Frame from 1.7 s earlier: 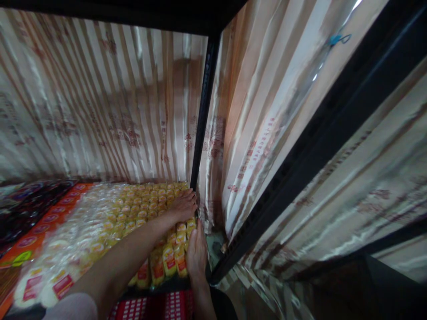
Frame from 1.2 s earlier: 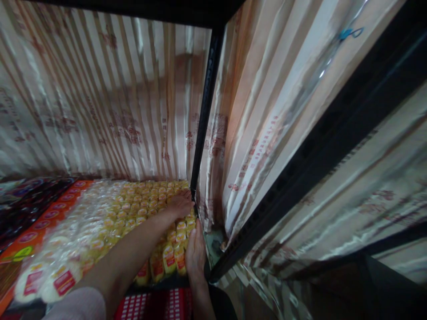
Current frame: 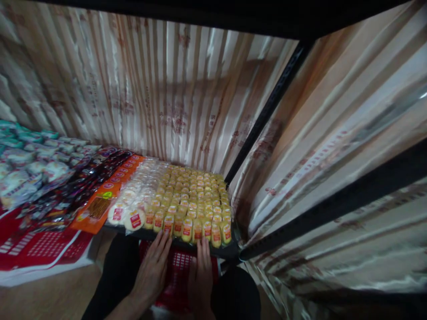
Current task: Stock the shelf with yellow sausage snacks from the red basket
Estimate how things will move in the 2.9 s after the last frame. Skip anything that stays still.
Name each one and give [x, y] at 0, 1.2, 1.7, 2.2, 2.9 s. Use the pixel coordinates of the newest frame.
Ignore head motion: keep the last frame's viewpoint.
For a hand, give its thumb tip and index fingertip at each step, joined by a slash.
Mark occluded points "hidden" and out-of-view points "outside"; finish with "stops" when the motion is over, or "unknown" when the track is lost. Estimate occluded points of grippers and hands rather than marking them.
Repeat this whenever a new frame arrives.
left hand: [162, 257]/[174, 239] [166, 229]/[164, 212] [170, 226]/[167, 209] [170, 225]/[166, 209] [183, 235]/[187, 220]
right hand: [194, 259]/[199, 240] [203, 228]/[225, 225] [200, 220]/[219, 217] [201, 222]/[220, 218] [191, 225]/[208, 217]

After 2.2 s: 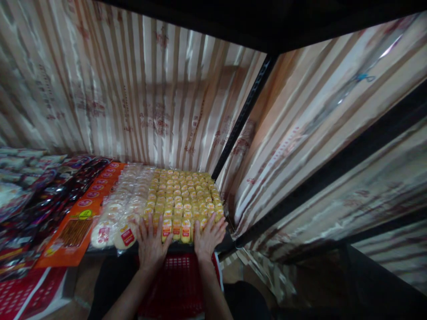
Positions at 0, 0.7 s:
left hand: [168, 233]/[161, 217] [182, 240]/[185, 223]
right hand: [198, 222]/[215, 214] [189, 228]/[204, 216]

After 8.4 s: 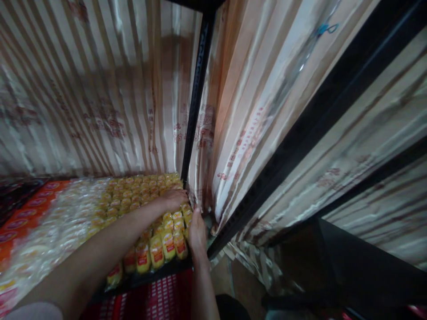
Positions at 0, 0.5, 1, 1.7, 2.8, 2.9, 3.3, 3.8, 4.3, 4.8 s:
left hand: [180, 207]/[189, 204] [176, 220]/[192, 213] [182, 217]/[196, 213] [182, 216]/[193, 214] unknown
right hand: [199, 209]/[194, 206] [189, 254]/[197, 236] [191, 241]/[199, 229] [187, 232]/[197, 222] [188, 235]/[194, 222] [186, 236]/[194, 222] [189, 232]/[194, 221] [187, 233]/[197, 220] [186, 249]/[200, 232] [187, 247]/[197, 231]

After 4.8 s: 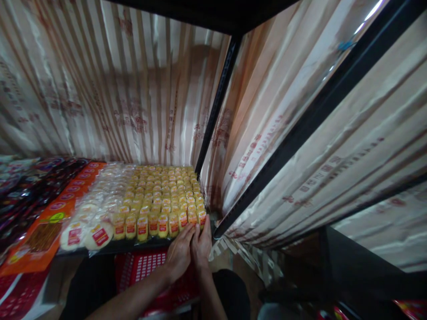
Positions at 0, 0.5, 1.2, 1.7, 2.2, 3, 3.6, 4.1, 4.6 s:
left hand: [187, 245]/[196, 229] [184, 246]/[194, 231] [145, 254]/[155, 238] [98, 301]/[119, 279] [43, 286]/[69, 264] [79, 251]/[96, 229] [72, 238]/[80, 220] [85, 231]/[88, 213] [86, 232]/[89, 213]
right hand: [198, 226]/[207, 216] [196, 225]/[209, 216] [158, 244]/[162, 226] [122, 275]/[128, 252] [76, 275]/[87, 252] [87, 254]/[93, 235] [94, 232]/[109, 215] [97, 230]/[114, 214] [96, 229]/[111, 213]

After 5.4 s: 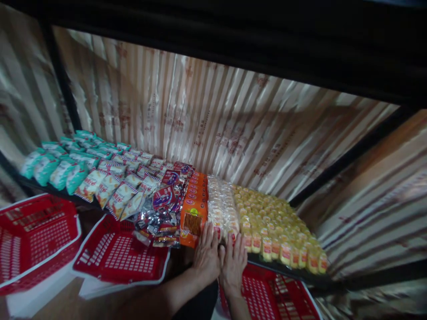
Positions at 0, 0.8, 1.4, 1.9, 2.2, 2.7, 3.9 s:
purple and silver snack packet: [162, 197] [162, 197] [162, 197] [162, 197] [161, 191] [162, 189] [159, 186]
left hand: [220, 249]/[217, 230] [154, 316]/[169, 286] [126, 258]/[140, 234] [142, 237]/[153, 219] [150, 228]/[159, 211] [159, 216]/[164, 199] [161, 210]/[162, 194]
right hand: [221, 249]/[231, 234] [178, 299]/[194, 276] [163, 225]/[170, 216] [171, 198]/[173, 195] [171, 190]/[172, 188] [172, 184]/[171, 182] [167, 179]/[168, 175]

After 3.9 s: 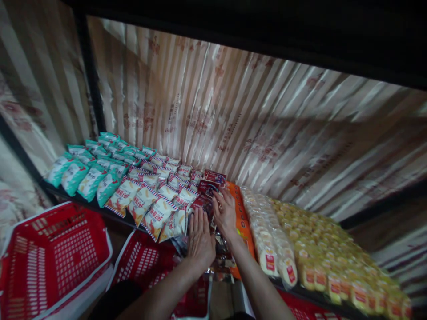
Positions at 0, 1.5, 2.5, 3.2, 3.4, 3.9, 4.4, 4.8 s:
purple and silver snack packet: [203, 205] [204, 220] [204, 220] [198, 220] [198, 220] [199, 205] [198, 205] [195, 219]
left hand: [208, 235]/[205, 214] [154, 233]/[155, 216] [153, 228]/[157, 216] stops
right hand: [215, 199]/[213, 193] [182, 217]/[184, 208] [180, 227]/[186, 214] [186, 243]/[186, 234] [188, 237]/[189, 229] [206, 215]/[205, 214] [196, 212]/[197, 207] [179, 228]/[178, 212]

